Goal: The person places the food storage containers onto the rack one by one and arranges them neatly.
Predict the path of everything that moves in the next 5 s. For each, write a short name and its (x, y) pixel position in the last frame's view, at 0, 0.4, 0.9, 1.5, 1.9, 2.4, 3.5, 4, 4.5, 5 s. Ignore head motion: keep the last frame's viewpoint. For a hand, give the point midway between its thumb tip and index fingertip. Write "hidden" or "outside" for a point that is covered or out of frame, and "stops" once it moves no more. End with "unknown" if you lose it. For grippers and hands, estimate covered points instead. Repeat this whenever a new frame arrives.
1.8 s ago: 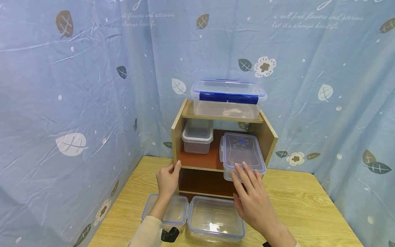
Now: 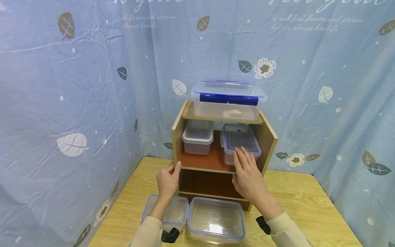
right hand: (236, 165) (235, 161) (235, 158) (233, 157) (237, 157) (240, 173) (251, 179) (267, 170) (260, 173) (261, 174)

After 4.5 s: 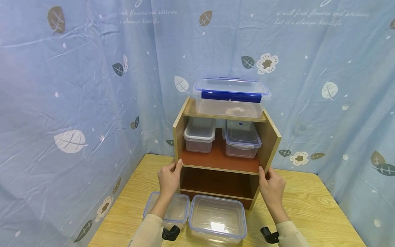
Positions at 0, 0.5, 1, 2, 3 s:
left hand: (181, 168) (181, 167) (178, 164) (195, 199) (202, 212)

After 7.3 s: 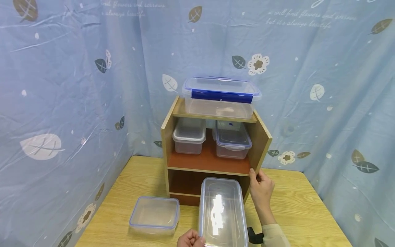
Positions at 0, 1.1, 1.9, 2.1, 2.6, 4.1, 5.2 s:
large clear blue-rimmed container: (222, 213) (226, 202) (227, 196) (229, 195) (228, 192) (226, 184) (225, 179)
left hand: (203, 241) (210, 225) (213, 214) (213, 214) (215, 213) (221, 206) (226, 197)

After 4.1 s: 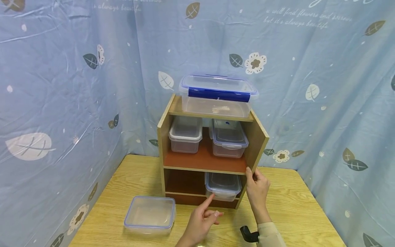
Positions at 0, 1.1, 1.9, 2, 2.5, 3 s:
left hand: (218, 205) (222, 196) (223, 193) (224, 193) (215, 200) (203, 211)

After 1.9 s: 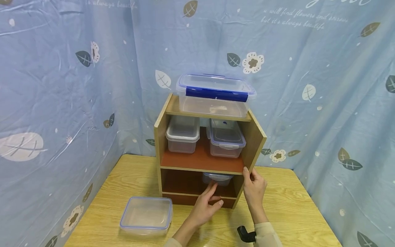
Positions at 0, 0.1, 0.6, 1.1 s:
left hand: (221, 193) (221, 193) (213, 200) (201, 211)

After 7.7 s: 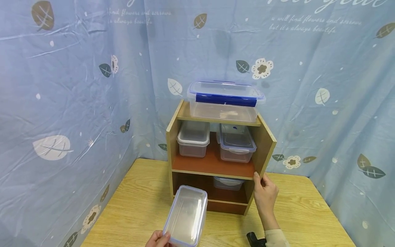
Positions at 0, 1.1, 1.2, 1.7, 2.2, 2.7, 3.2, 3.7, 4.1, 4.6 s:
small clear blue-rimmed container: hidden (187, 202) (187, 202) (187, 195) (189, 192) (190, 189) (190, 188) (190, 187) (190, 186) (189, 183)

